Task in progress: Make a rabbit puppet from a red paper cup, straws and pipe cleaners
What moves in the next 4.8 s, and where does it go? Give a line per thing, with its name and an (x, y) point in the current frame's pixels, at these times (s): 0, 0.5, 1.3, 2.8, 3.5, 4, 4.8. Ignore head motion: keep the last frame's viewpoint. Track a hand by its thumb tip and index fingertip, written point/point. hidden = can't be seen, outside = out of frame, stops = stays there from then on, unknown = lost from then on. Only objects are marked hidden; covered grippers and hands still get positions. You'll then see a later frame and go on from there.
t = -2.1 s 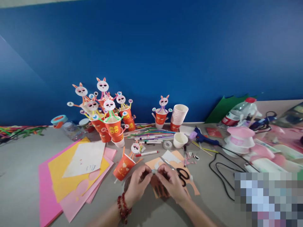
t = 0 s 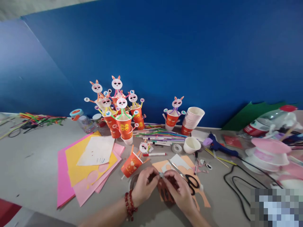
right hand: (165, 177)/(164, 178) (165, 177)/(164, 179) (165, 177)/(163, 180) (165, 177)/(164, 182) (174, 167)/(176, 174) (168, 178)/(165, 180) (166, 178)/(165, 178)

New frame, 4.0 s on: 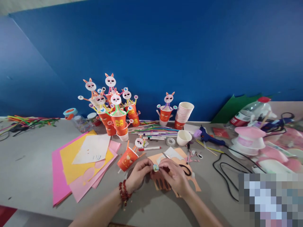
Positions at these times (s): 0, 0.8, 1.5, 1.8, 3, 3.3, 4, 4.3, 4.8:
red paper cup rabbit puppet: (127, 159) (127, 159) (127, 159) (127, 159) (129, 159) (129, 159) (154, 182) (154, 185) (153, 186)
white paper circle with teal heart: (156, 168) (156, 168) (156, 168) (156, 166) (159, 164) (160, 164) (156, 157) stops
left hand: (154, 166)/(153, 170) (155, 166)/(153, 167) (155, 165)/(153, 168) (154, 164)/(152, 166) (130, 146)/(129, 147) (128, 144)/(129, 143) (154, 159)/(156, 159) (155, 162)/(156, 162) (155, 162)/(156, 162)
right hand: (162, 168)/(160, 169) (160, 168)/(160, 168) (159, 166)/(160, 168) (158, 167)/(160, 168) (162, 163)/(164, 166) (162, 163)/(164, 167) (159, 153)/(160, 154) (158, 153)/(158, 153) (156, 154)/(157, 154)

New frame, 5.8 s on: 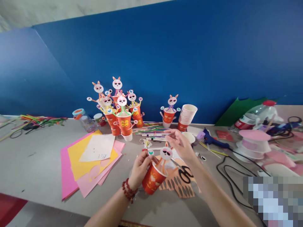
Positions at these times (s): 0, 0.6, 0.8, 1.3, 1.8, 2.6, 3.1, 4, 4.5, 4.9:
red paper cup rabbit puppet: (154, 178) (153, 168) (154, 168) (154, 169) (154, 168) (157, 167) (155, 164) (134, 165) (132, 162) (131, 158)
white paper circle with teal heart: (151, 152) (143, 148) (144, 148) (143, 149) (143, 151) (148, 146) (146, 142) (129, 147) (127, 143) (128, 142)
left hand: (152, 155)/(154, 160) (145, 151)/(148, 152) (145, 151)/(148, 153) (144, 150)/(146, 153) (146, 152)/(147, 152) (154, 159)/(153, 153) (153, 157)/(152, 149) (134, 154)/(129, 146) (131, 153)/(127, 146) (140, 160)/(140, 155)
right hand: (166, 137)/(165, 134) (155, 173)/(156, 155) (156, 174)/(158, 156) (154, 175)/(157, 157) (154, 175)/(158, 157) (158, 173)/(161, 153) (169, 160)/(167, 147) (159, 169)/(158, 166) (159, 170)/(159, 170) (158, 167)/(158, 168)

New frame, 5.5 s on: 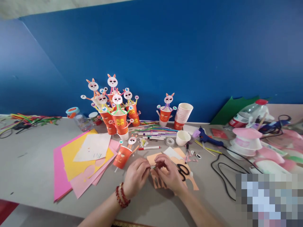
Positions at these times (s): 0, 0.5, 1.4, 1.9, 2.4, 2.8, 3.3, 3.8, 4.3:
right hand: (157, 166)/(155, 164) (158, 169)/(156, 173) (156, 166)/(156, 165) (156, 167)/(155, 168) (154, 168)/(154, 169) stops

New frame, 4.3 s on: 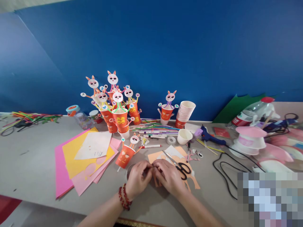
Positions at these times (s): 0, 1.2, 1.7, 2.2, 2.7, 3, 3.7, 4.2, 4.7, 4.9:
left hand: (151, 169)/(152, 172) (149, 166)/(150, 169) (149, 162)/(147, 165) (149, 163)/(147, 166) (150, 165)/(148, 168) (150, 166)/(148, 168) (150, 165)/(149, 167) (153, 167)/(150, 169) stops
right hand: (156, 168)/(153, 169) (158, 166)/(157, 168) (160, 160)/(158, 163) (156, 169)/(153, 166) (155, 168)/(155, 166) (159, 164)/(159, 164) (155, 167)/(158, 168) stops

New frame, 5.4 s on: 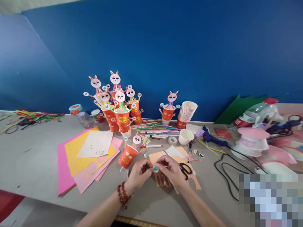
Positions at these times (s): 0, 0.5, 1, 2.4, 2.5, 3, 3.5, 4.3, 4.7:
red paper cup rabbit puppet: (128, 156) (128, 156) (128, 156) (143, 170) (142, 169) (141, 168) stops
white paper circle with teal heart: (126, 139) (126, 139) (126, 139) (132, 149) (131, 148) (130, 146) stops
white paper circle with teal heart: (155, 169) (154, 164) (157, 161) (164, 152) (163, 149) (158, 145) stops
left hand: (155, 169)/(151, 171) (153, 164)/(150, 167) (127, 147)/(122, 138) (148, 167)/(144, 150) (147, 167)/(144, 150) (145, 163)/(142, 149) stops
right hand: (157, 164)/(158, 165) (156, 164)/(159, 167) (160, 161)/(162, 165) (166, 153)/(168, 155) (165, 150)/(168, 153) (160, 145)/(164, 147) (159, 144)/(163, 147) (158, 145)/(163, 148) (157, 145)/(161, 148)

